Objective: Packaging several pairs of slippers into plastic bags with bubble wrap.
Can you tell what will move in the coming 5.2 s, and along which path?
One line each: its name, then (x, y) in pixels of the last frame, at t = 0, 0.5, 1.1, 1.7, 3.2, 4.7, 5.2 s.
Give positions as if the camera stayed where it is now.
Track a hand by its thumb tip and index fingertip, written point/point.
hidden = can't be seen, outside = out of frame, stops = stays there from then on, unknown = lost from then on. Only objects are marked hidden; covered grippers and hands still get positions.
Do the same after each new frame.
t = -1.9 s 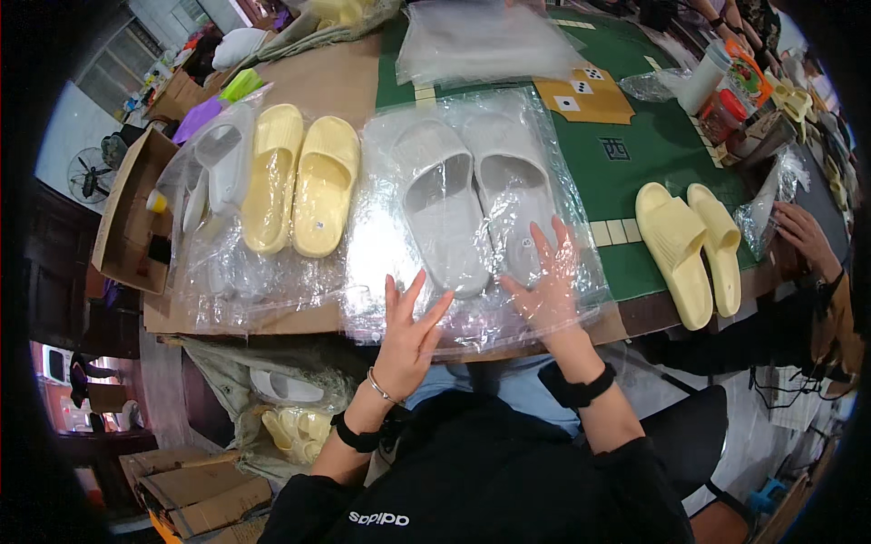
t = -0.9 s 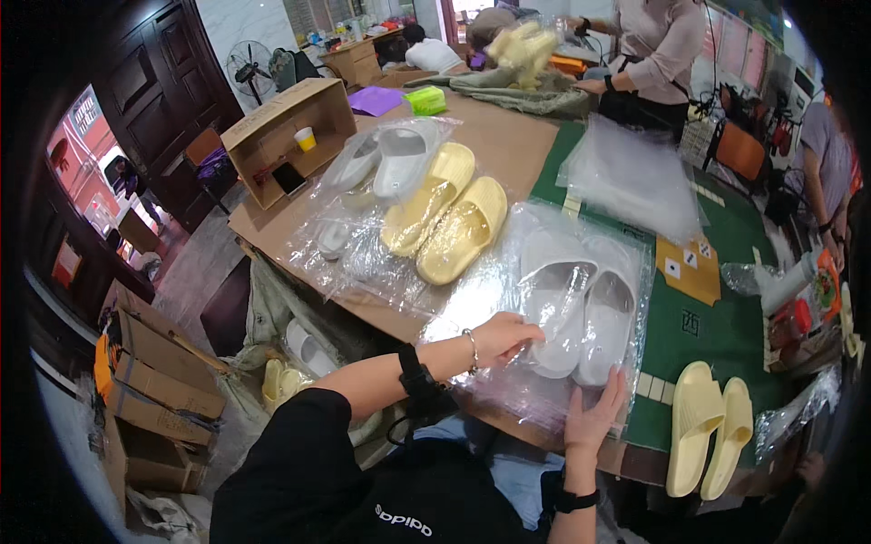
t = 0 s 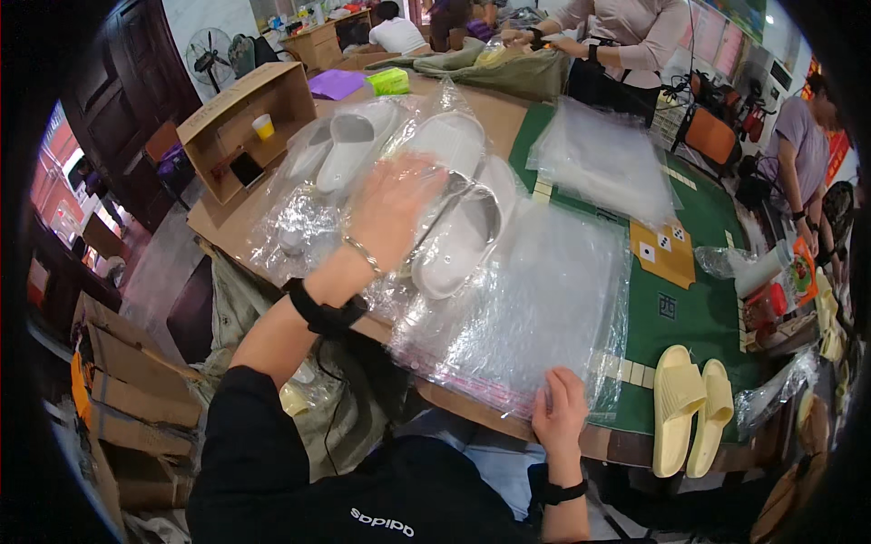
light gray slipper pair in clear bag: (446, 204) (421, 165) (409, 187) stops
yellow slipper pair: (691, 411) (691, 411) (691, 411) (650, 401) (565, 461) (557, 302) (557, 303)
clear plastic bag: (517, 306) (517, 306) (517, 306) (517, 306) (518, 308) (542, 328) (548, 336)
left hand: (414, 214)/(439, 180) (442, 254)/(455, 214) (449, 341)/(476, 299) (456, 376)/(481, 342) (507, 343)/(520, 330) (476, 401)/(503, 370) (500, 351)/(478, 327)
right hand: (543, 391)/(550, 373) (504, 405)/(537, 360) (586, 406)/(617, 375) (654, 411)/(672, 404) (570, 480)/(584, 447) (536, 331)/(564, 305) outside

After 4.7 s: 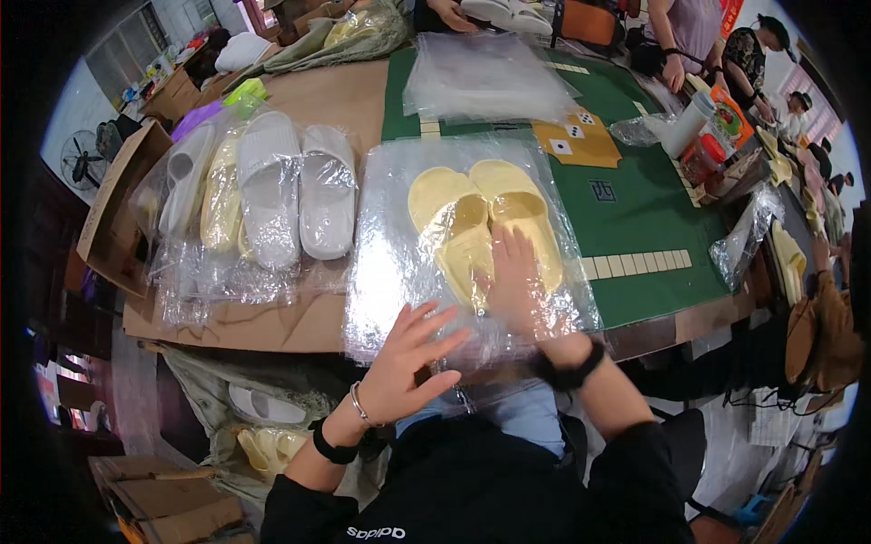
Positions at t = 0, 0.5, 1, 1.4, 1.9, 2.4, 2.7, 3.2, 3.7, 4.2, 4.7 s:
yellow slipper pair: (486, 234) (483, 236) (489, 228) (500, 212) (434, 109) (228, 161) (234, 164) (238, 157) (238, 149) stops
clear plastic bag: (483, 265) (488, 271) (493, 257) (491, 243) (425, 155) (228, 191) (234, 193) (234, 189) (234, 181) (239, 171) (239, 171)
left hand: (451, 371)/(461, 328) (450, 308)/(420, 292) (464, 283)/(472, 274) (427, 234)/(440, 221) (297, 122)/(337, 102) (188, 240)/(187, 237) (182, 207)/(175, 197) (225, 185)/(207, 157) (259, 205)/(240, 161) (430, 354)/(423, 312) (422, 330)/(427, 307)
right hand: (478, 271)/(494, 233) outside unknown

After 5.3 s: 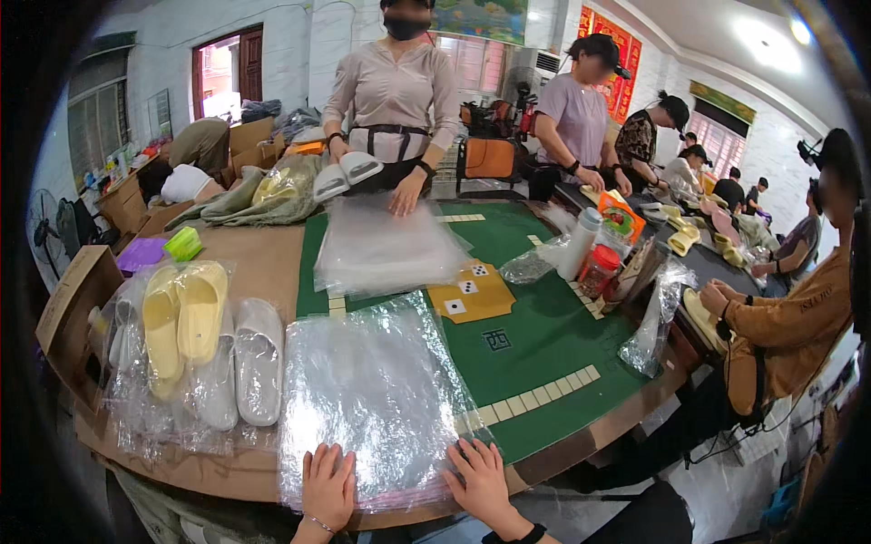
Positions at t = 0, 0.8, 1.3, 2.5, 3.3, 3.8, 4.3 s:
yellow slipper pair: hidden hidden hidden (707, 309) (707, 309) (544, 403) (544, 390)
left hand: (352, 478)/(352, 458) (357, 478)/(355, 457) (348, 477)/(347, 457) (342, 484)/(348, 477) (327, 479)/(333, 456) (330, 479)/(341, 459) (331, 477)/(341, 452)

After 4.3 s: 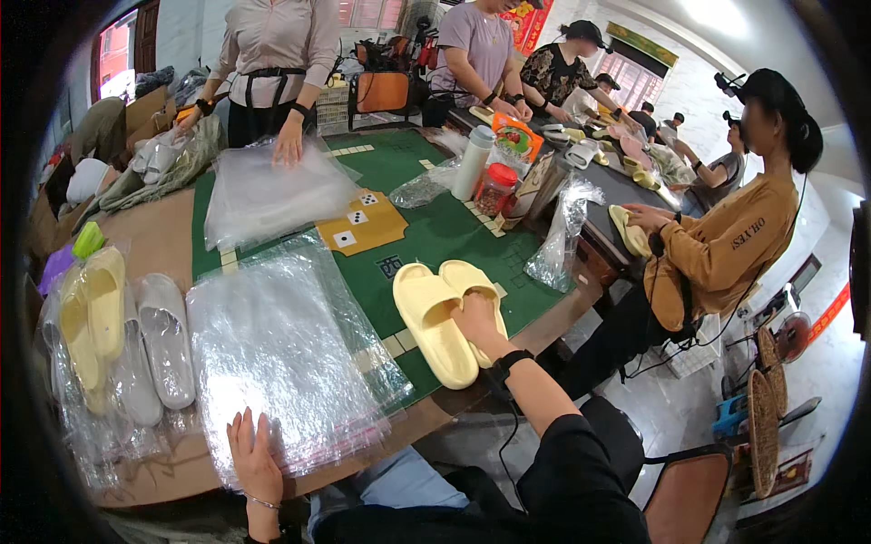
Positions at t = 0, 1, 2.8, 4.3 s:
yellow slipper pair: (452, 317) (387, 457) (318, 384) (326, 368)
left hand: (260, 447)/(261, 419) (287, 429)/(275, 391) (282, 463)/(274, 419) (294, 426)/(291, 402)
right hand: (456, 313)/(464, 304) (411, 453)/(394, 434) (314, 404)/(307, 359) (323, 381)/(323, 377)

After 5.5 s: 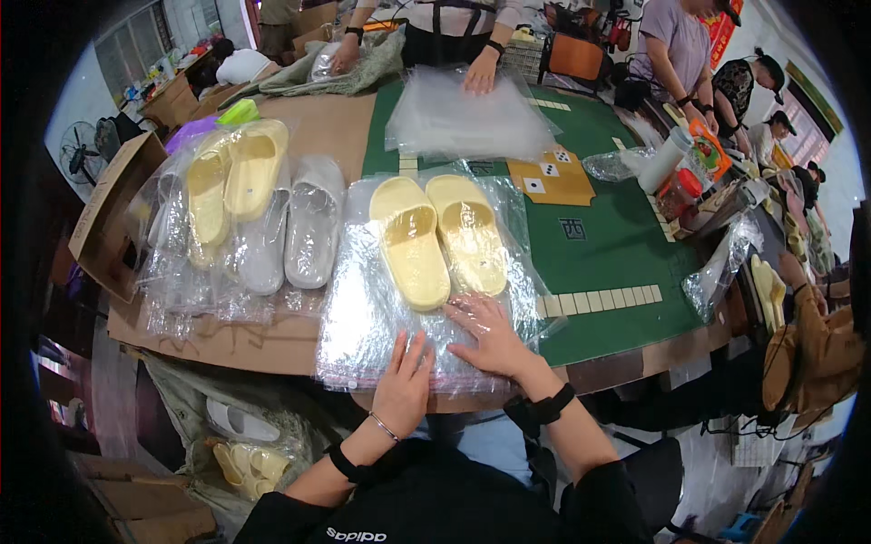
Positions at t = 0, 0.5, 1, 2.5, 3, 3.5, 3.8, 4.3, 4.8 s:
yellow slipper pair: (235, 181) (235, 181) (235, 181) hidden hidden (213, 175) (120, 312) (165, 467) hidden
clear plastic bag: (231, 204) (231, 204) (231, 204) hidden hidden (205, 195) (122, 383) (161, 481) hidden
yellow slipper pair: (438, 238) (432, 236) (436, 234) (218, 196) (224, 200) (228, 214) (177, 297) (215, 456) (223, 463)
clear plastic bag: (438, 272) (434, 271) (442, 269) (217, 227) (218, 221) (229, 227) (165, 341) (207, 461) (225, 473)
left hand: (426, 377)/(429, 352) (377, 335)/(364, 320) (409, 292)/(413, 293) (199, 258)/(200, 242) (249, 180)/(269, 177) (154, 331)/(167, 324) (126, 352)/(137, 327) (218, 485)/(219, 471) (293, 469)/(293, 465)
right hand: (454, 342)/(450, 315) (473, 319)/(476, 300) (474, 319)/(477, 298) (272, 231)/(284, 226) (286, 207)/(314, 187) (225, 226)/(214, 222) (160, 325)/(148, 295) (224, 463)/(209, 435) (323, 449)/(313, 442)

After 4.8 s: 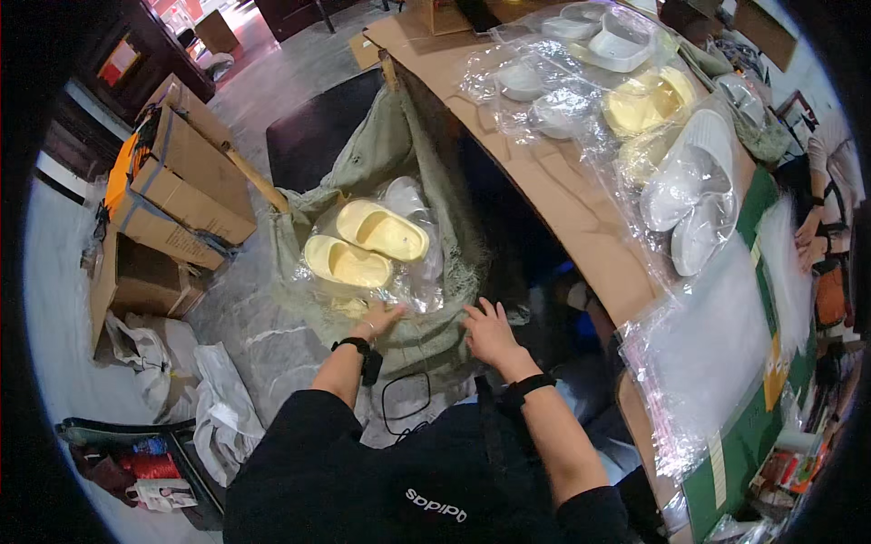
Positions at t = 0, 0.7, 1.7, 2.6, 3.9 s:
light gray slipper pair in clear bag: (694, 193) (694, 193) (700, 173) (707, 160) (411, 270)
yellow slipper pair in clear bag: (649, 109) (649, 109) (665, 110) (675, 71) (355, 222)
green woven sack: (381, 252) (388, 255) (400, 246) (441, 253) (408, 270)
left hand: (394, 304)/(393, 298) (434, 372)/(434, 366) (667, 143)/(643, 114) (670, 109)/(658, 104) (367, 268)/(365, 268)
right hand: (468, 337)/(465, 321) (485, 344)/(478, 341) (510, 344)/(506, 322) (497, 329)/(494, 312) (495, 364)/(504, 360)

